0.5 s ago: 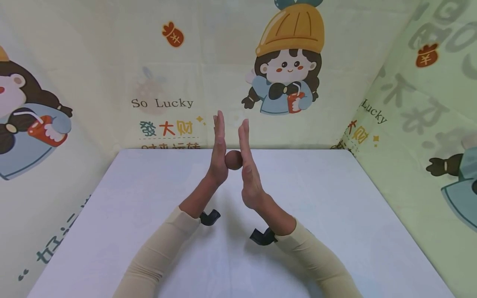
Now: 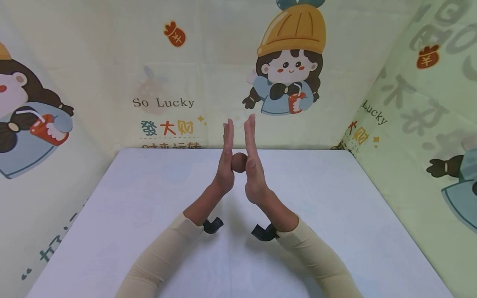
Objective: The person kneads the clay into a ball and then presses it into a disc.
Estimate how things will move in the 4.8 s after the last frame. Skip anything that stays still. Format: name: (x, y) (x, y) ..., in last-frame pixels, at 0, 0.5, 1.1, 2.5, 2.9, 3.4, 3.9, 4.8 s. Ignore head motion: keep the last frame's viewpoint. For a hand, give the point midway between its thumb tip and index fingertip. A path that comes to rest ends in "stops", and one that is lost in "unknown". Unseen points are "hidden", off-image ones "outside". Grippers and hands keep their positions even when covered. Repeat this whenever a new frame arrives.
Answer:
brown clay ball: (239, 162) (244, 166) (244, 169) (228, 163) (225, 162) (231, 161) (235, 161) (241, 162)
left hand: (230, 134) (235, 144) (233, 148) (208, 115) (205, 118) (216, 126) (227, 135) (232, 141)
right hand: (248, 138) (253, 135) (254, 133) (237, 151) (235, 153) (239, 146) (244, 136) (251, 130)

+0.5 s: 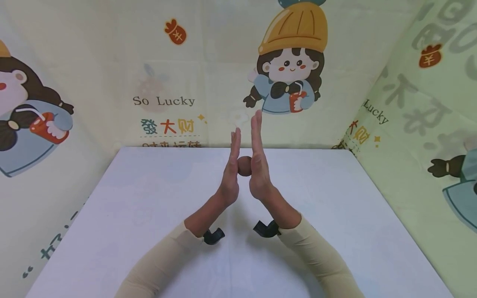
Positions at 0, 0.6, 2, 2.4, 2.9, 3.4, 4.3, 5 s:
brown clay ball: (244, 166) (245, 168) (228, 162) (226, 161) (232, 160) (236, 160) (242, 161) (236, 163)
left hand: (236, 143) (234, 147) (209, 114) (206, 117) (217, 125) (228, 134) (233, 140) (221, 128)
right hand: (254, 134) (256, 133) (238, 150) (236, 152) (240, 145) (245, 135) (252, 129) (246, 142)

